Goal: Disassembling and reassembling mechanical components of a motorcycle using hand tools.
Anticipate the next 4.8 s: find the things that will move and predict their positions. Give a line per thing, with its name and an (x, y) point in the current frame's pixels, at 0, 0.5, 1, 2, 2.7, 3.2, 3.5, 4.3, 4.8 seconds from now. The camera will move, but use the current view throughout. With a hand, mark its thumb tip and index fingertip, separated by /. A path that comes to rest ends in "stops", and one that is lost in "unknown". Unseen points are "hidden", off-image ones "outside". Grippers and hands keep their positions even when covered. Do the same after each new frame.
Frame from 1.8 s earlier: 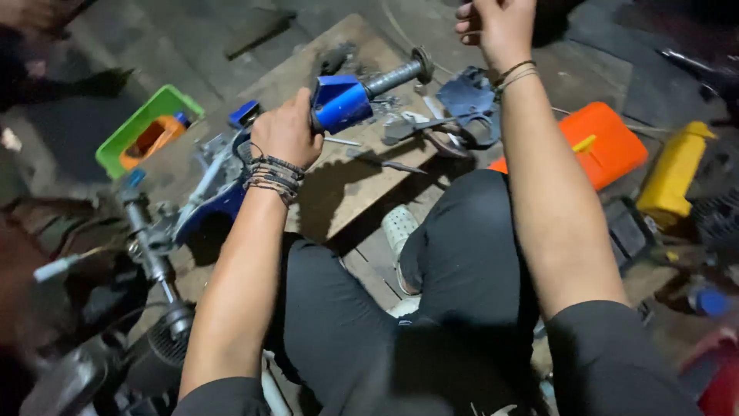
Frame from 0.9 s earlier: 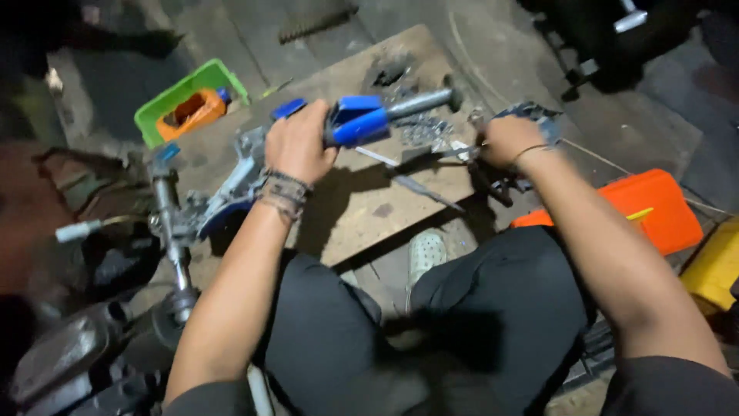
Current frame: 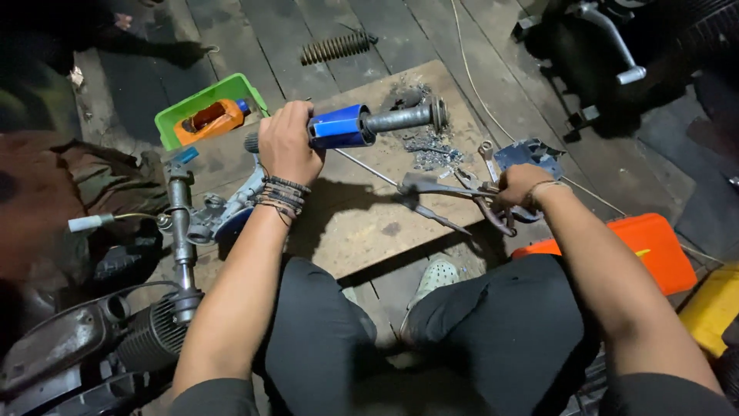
handlebar tube with blue housing and grip: (341, 127) (336, 131) (322, 126) (306, 134) (266, 138) (290, 136) (299, 138) (325, 156) (322, 152)
pliers with brown handles: (485, 196) (511, 148) (481, 124) (462, 124) (409, 125) (424, 130) (427, 142) (411, 180) (414, 177)
round metal cable pulley: (439, 113) (427, 110) (412, 101) (395, 112) (354, 114) (370, 125) (376, 131) (372, 164) (373, 168)
left hand: (312, 134)/(311, 116) (316, 142)/(317, 129) (301, 138)/(302, 122) (297, 142)/(293, 126) (225, 138)/(232, 133) (244, 130)/(254, 130) (255, 119)/(261, 133) (304, 130)/(300, 141) (291, 126)/(292, 139)
right hand: (495, 201)/(503, 196) (515, 165)/(523, 168) (487, 140)/(486, 133) (474, 153)/(473, 143) (423, 146)/(422, 141) (442, 152)/(441, 146) (448, 162)/(447, 152) (436, 200)/(440, 187) (429, 186)/(440, 185)

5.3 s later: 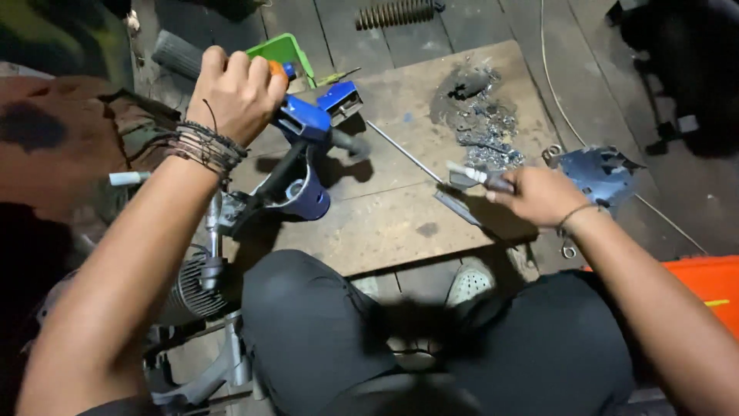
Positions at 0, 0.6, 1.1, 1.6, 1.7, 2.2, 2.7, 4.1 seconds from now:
handlebar tube with blue housing and grip: (298, 118) (376, 106) (380, 136) (404, 162) (405, 165) (412, 182) (430, 162) (406, 170)
pliers with brown handles: (486, 179) (529, 116) (552, 112) (559, 105) (553, 112) (512, 117) (492, 106) (493, 169)
round metal cable pulley: (358, 149) (496, 61) (464, 83) (491, 132) (487, 133) (466, 150) (446, 136) (415, 154)
small metal cotter pin: hidden hidden hidden hidden hidden hidden (450, 132) (419, 150)
left hand: (269, 68)/(268, 74) (366, 137)/(357, 101) (385, 171)/(386, 118) (397, 202)/(406, 161) (396, 203)/(409, 164) (400, 215)/(414, 188) (451, 193)/(449, 136) (417, 179)/(423, 170)
right hand: (487, 197)/(513, 204) (514, 132)/(532, 145) (537, 119)/(558, 114) (503, 152)/(513, 103) (493, 168)/(509, 110) (466, 182)/(475, 123) (440, 168)/(454, 113) (510, 202)/(522, 188)

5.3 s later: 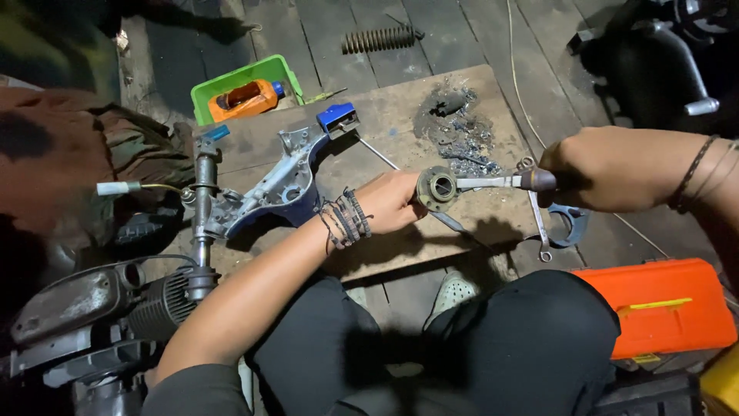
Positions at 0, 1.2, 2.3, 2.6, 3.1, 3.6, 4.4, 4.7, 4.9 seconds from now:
handlebar tube with blue housing and grip: (425, 194) (407, 184) (378, 156) (354, 157) (363, 147) (371, 137) (157, 185) (80, 229) (47, 251)
pliers with brown handles: (520, 181) (499, 166) (457, 173) stops
round metal cable pulley: (438, 187) (418, 172) (384, 136) (354, 134) (354, 121) (338, 96) outside outside outside
small metal cotter pin: (443, 185) hidden (385, 131) (354, 129) (352, 116) hidden hidden hidden hidden
left hand: (422, 202)/(430, 200) (413, 193)/(417, 190) (392, 165)/(402, 159) (379, 159)/(384, 165) (393, 141)/(387, 134) (380, 113)/(377, 107) (77, 176)/(76, 171) outside outside
right hand: (544, 198)/(574, 198) (521, 187)/(515, 183) (502, 177)/(504, 176) (492, 190)/(499, 176) (580, 177)/(598, 184) (578, 165)/(585, 161) (442, 102)/(446, 97) (402, 103)/(404, 96) (392, 104)/(393, 96)

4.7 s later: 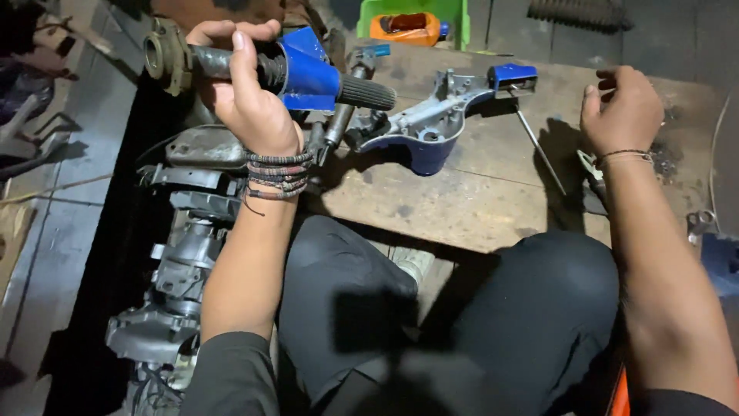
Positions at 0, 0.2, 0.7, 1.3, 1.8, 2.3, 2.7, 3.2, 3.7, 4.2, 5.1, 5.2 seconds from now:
handlebar tube with blue housing and grip: (303, 74) (275, 80) (277, 87) (506, 74) (711, 164) (660, 128) (587, 130) (569, 131) (572, 123) (574, 131) (585, 149) (586, 152)
pliers with brown handles: (593, 176) (593, 176) (593, 176) (593, 176) (593, 176) (593, 176) (593, 176) (608, 176) outside (671, 179) (708, 203) (716, 207)
round metal cable pulley: (167, 55) (143, 70) (149, 73) (419, 13) (729, 114) (672, 103) (606, 109) (588, 111) (589, 105) (594, 115) (606, 135) (610, 139)
small metal cotter pin: hidden hidden hidden hidden hidden (678, 96) (613, 103) (594, 107) (596, 100) (599, 111) (615, 132) (618, 137)
left hand: (237, 39)/(238, 34) (209, 47)/(213, 42) (211, 47)/(227, 48) (489, 22)/(494, 35) outside (685, 140)/(690, 136) (606, 139)/(611, 127) (587, 138)/(590, 125) (599, 132)/(604, 110) (591, 142)/(589, 135) (610, 159)/(601, 151) (610, 160)/(606, 153)
right hand: (595, 87)/(602, 80) (581, 83)/(587, 75) (588, 86)/(598, 84) (712, 151)/(726, 142) outside (738, 242)/outside (610, 237)/(628, 205) (611, 195)/(631, 196) outside (664, 216)/(645, 212) (700, 244)/(691, 235) (709, 247)/(701, 246)

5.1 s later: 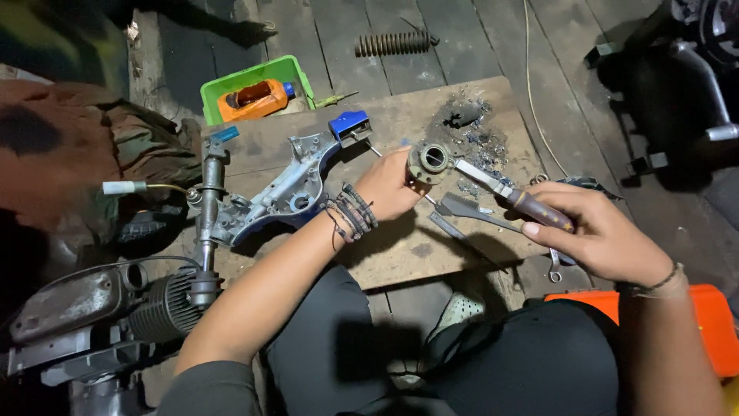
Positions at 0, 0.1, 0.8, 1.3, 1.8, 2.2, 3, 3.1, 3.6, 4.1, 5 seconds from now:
handlebar tube with blue housing and grip: (421, 177) (424, 179) (450, 196) (444, 194) (429, 200) (426, 197) (418, 199) (418, 195) (418, 196) (426, 165) (376, 150)
pliers with brown handles: (514, 196) (519, 198) (550, 202) (540, 204) (525, 222) (512, 226) (497, 231) (494, 228) (494, 233) (510, 194) (426, 208)
round metal cable pulley: (431, 161) (435, 163) (464, 187) (456, 185) (449, 199) (440, 196) (430, 197) (431, 192) (432, 196) (439, 157) (379, 141)
small metal cotter pin: (435, 156) (440, 159) (472, 185) (464, 182) hidden hidden hidden hidden hidden hidden hidden
left hand: (441, 180)/(435, 172) (441, 180)/(439, 173) (457, 198)/(461, 190) (430, 198)/(460, 187) (418, 197)/(459, 176) (414, 198)/(453, 182) (405, 197)/(446, 184) (410, 196)/(422, 196) (409, 195)/(432, 193) (423, 165)/(431, 153) (392, 138)/(390, 146)
right hand: (523, 231)/(517, 225) (528, 232)/(526, 231) (586, 235)/(587, 207) (610, 229)/(578, 210) (581, 248)/(562, 233) (546, 250)/(537, 252) (515, 253)/(512, 259) (508, 252)/(505, 260) (507, 251)/(510, 255) (529, 214)/(546, 215) (449, 225)/(456, 216)

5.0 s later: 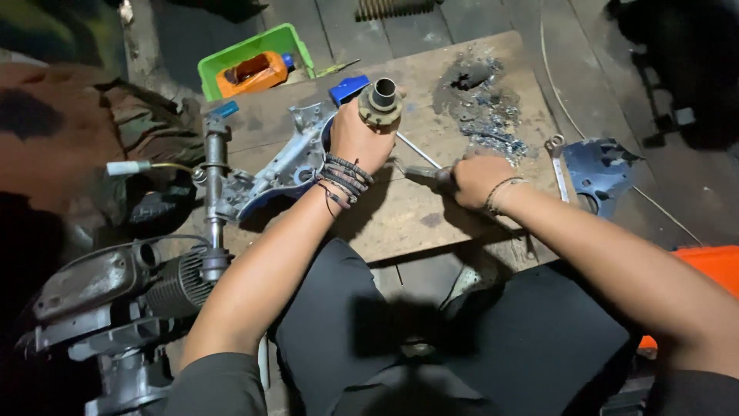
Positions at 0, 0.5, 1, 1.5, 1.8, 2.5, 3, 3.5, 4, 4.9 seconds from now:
handlebar tube with blue housing and grip: (378, 113) (340, 121) (369, 112) (406, 118) (420, 114) (405, 149) (386, 167) (374, 162) stops
pliers with brown handles: (434, 177) (450, 153) (452, 166) stops
round metal cable pulley: (381, 104) (344, 114) (375, 101) (408, 108) (445, 83) (473, 120) (468, 101) (394, 95) (365, 72) (404, 101)
left hand: (394, 100)/(392, 109) (360, 107)/(368, 90) (379, 103)/(384, 108) (409, 130)/(407, 122) (412, 130)/(430, 107) (429, 135)/(419, 138) (408, 136)/(387, 106) (381, 100)/(378, 94) (356, 82)/(347, 75) (391, 103)/(393, 96)
right hand: (458, 193)/(466, 184) (467, 175)/(479, 155) (425, 156)/(435, 122) (398, 146)/(403, 85) (429, 114)/(439, 61) (457, 145)/(470, 105) (453, 126)/(463, 82) (378, 124)/(390, 72) (502, 126)/(520, 117) (457, 87)/(465, 75)

